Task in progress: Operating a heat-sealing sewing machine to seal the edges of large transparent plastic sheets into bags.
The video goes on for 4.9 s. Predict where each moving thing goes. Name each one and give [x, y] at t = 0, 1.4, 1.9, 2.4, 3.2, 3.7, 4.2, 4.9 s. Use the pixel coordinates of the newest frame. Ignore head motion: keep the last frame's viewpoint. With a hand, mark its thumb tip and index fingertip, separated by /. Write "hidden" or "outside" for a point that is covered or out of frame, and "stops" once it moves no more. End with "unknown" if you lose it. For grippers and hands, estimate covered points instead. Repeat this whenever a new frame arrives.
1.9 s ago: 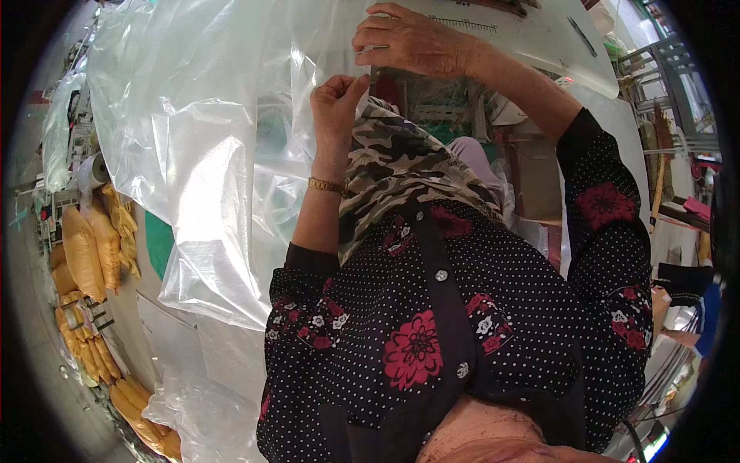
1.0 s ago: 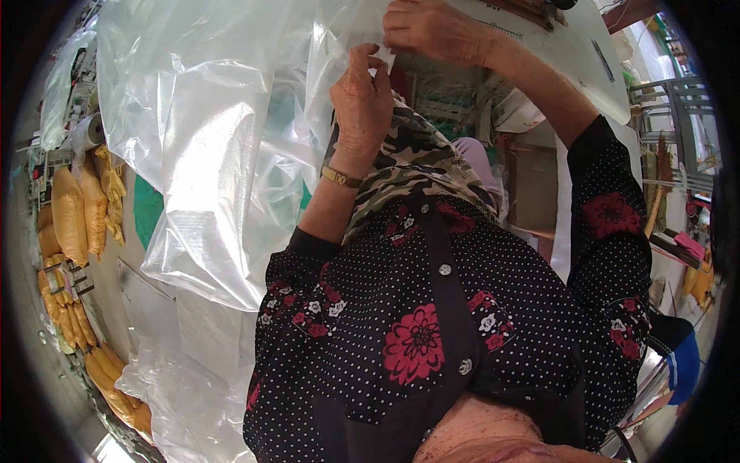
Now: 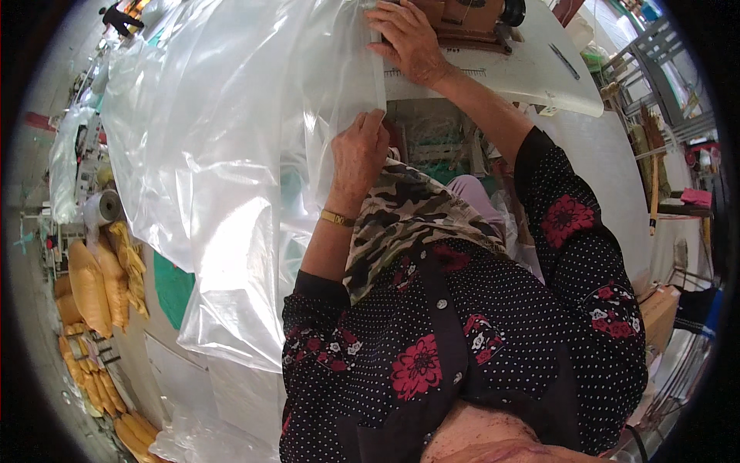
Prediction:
large transparent plastic sheet: [243, 156] [229, 129] [227, 124] [226, 120] [229, 120] [222, 122] [222, 128] [209, 138]
dark metal thread snips: [564, 61] [564, 61] [564, 61] [564, 61] [564, 61] [564, 61] [564, 61] [551, 77]
left hand: [382, 124]/[384, 112] [368, 80]/[371, 72] [365, 59]/[366, 60] [359, 66]/[360, 61] [346, 55]/[351, 46] [331, 38]/[335, 32] [331, 30]/[332, 28] [297, 45]/[295, 47]
right hand: [376, 42]/[376, 18] [379, 37]/[365, 21] [382, 46]/[366, 25] [377, 47]/[366, 30] [372, 51]/[363, 27] [403, 80]/[400, 72] [546, 84]/[563, 76] [546, 81]/[554, 76]

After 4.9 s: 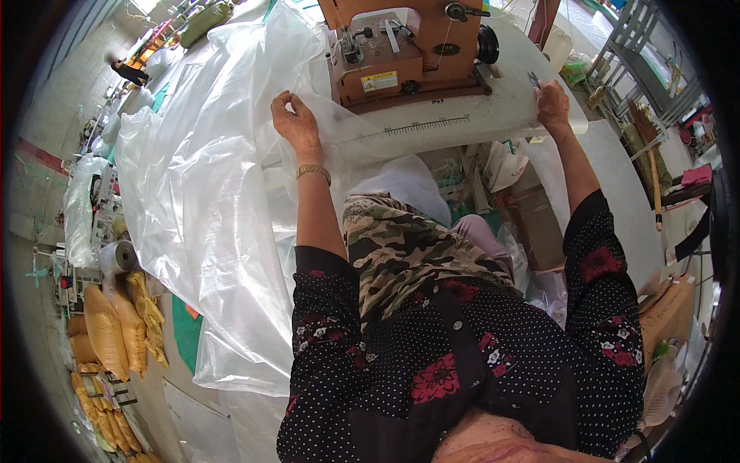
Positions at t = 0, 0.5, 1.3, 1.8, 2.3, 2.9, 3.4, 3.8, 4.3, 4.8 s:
large transparent plastic sheet: [220, 191] [212, 208] [217, 200] [212, 190] [217, 169] [223, 157] [229, 156] [243, 188] [265, 247] [262, 292]
dark metal thread snips: [535, 82] [464, 124] [324, 32] [497, 71] [526, 82] [525, 79] [523, 80] [532, 79] stops
left hand: [293, 96]/[291, 97] [283, 101]/[283, 104] [291, 94]/[290, 101] [286, 103]/[288, 105] [307, 101]/[295, 108] [307, 101]/[292, 105] [310, 115]/[299, 112] [339, 190]/[332, 182] [354, 303]/[351, 292] [360, 306]/[353, 297]
right hand: [536, 91]/[543, 83] [483, 124]/[486, 121] [340, 50]/[342, 49] [485, 81]/[496, 72] [518, 85]/[531, 84] [520, 83]/[530, 83] [516, 82]/[526, 78] [459, 112]/[454, 91] [283, 108]/[285, 69] [262, 208]/[274, 196]

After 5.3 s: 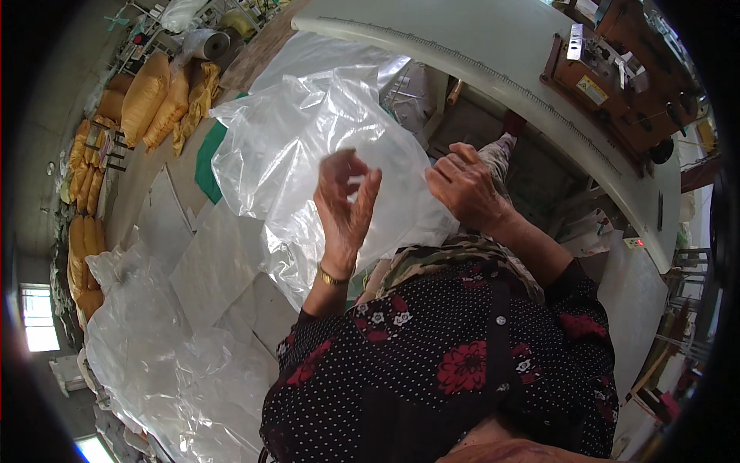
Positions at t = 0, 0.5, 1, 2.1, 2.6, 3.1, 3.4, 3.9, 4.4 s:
large transparent plastic sheet: [318, 174] [310, 196] [329, 186] [340, 182] [363, 166] [457, 66] [449, 86] [449, 99] [425, 95]
left hand: [377, 170]/[355, 154] [364, 147]/[368, 152] [402, 168]/[408, 176] [247, 117]/[218, 119] [216, 110]/[212, 109] outside [529, 166]/[528, 165] [493, 196]/[497, 194] [463, 147]/[461, 143]
right hand: [434, 183]/[434, 174] [431, 228]/[427, 224] [439, 157]/[433, 132] [463, 235]/[481, 229] [438, 259]/[460, 253] [429, 211]/[427, 191] [546, 210]/[534, 199] [566, 198]/[557, 190] [568, 195]/[557, 183]

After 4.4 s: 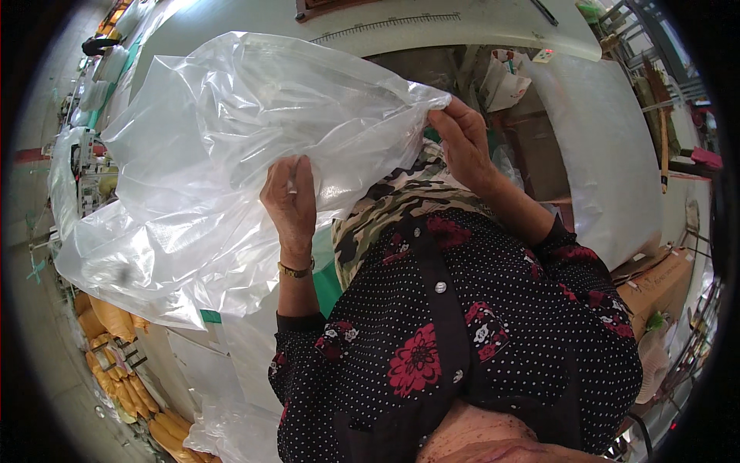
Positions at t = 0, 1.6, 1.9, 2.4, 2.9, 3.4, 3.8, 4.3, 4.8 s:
large transparent plastic sheet: [231, 174] [216, 225] [214, 223] [207, 215] [206, 215] [208, 215] [207, 213] [211, 221] [225, 217]
left hand: [306, 164]/[302, 162] [346, 104]/[338, 102] [347, 106]/[343, 105] [347, 107]/[345, 108] [346, 98]/[337, 110] [341, 81]/[329, 104] [347, 89]/[342, 100] [340, 85]/[328, 76] [316, 133]/[301, 132]
right hand: [430, 111]/[411, 108] [359, 144]/[368, 155] [355, 145]/[351, 153] [358, 124]/[361, 137] [342, 122]/[348, 115] [359, 100]/[363, 92] [367, 95]/[362, 97] [369, 84]/[368, 88] [356, 66]/[347, 74]

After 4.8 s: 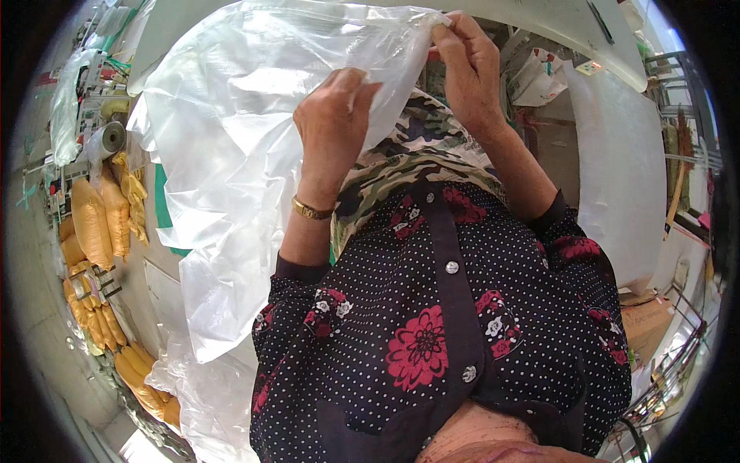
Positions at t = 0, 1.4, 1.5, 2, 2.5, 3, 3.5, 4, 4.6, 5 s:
large transparent plastic sheet: [249, 150] [223, 132] [223, 136] [245, 127] [248, 137] [250, 141] [251, 141] [248, 147] [255, 155] [249, 160]
left hand: [374, 82]/[357, 77] [382, 6]/outside [397, 7]/outside [415, 27]/[399, 24] [429, 40]/[415, 37] [438, 50]/[419, 48] [425, 59]/[408, 42] [405, 107]/[386, 92] [383, 121]/[380, 118] [381, 124]/[384, 123]
right hand: [442, 27]/[427, 31] [435, 43]/[423, 55] [433, 47]/[422, 56] [424, 43]/[433, 22] [449, 40]/[436, 36] [450, 43]/[437, 44] [440, 54]/[432, 47] [417, 110]/[433, 96] [412, 135]/[421, 123] [410, 125]/[431, 116]

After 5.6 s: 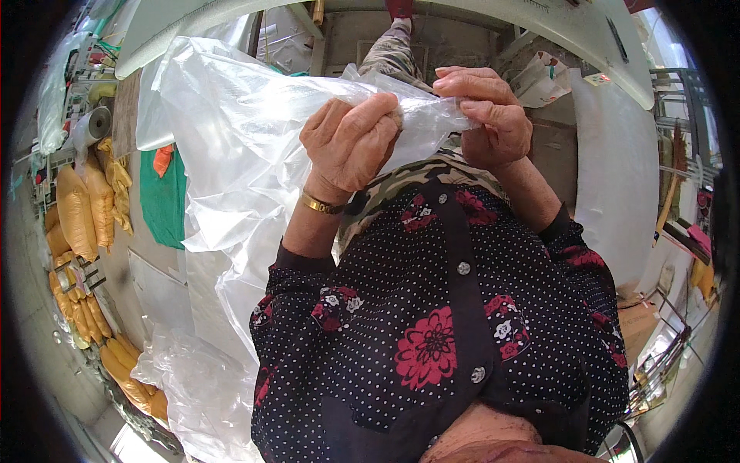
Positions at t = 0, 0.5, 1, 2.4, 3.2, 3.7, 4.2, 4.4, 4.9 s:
large transparent plastic sheet: [245, 150] [244, 153] [251, 152] [249, 137] [268, 132] [267, 132] [264, 131] [261, 125] [260, 123]
left hand: [396, 115]/[398, 115] [387, 120]/[376, 127] [377, 135]/[373, 139] [340, 110]/[349, 99] [390, 113]/[374, 100] [384, 112]/[372, 103] [392, 87]/[384, 77] [394, 82]/[390, 77] [416, 76]/[407, 75]
right hand: [437, 111]/[465, 107] [433, 130]/[451, 125] [423, 161]/[439, 151] [374, 152]/[367, 132] [405, 123]/[408, 119] [427, 111]/[422, 107] [422, 90]/[420, 69] [435, 81]/[419, 65] [452, 77]/[436, 65]

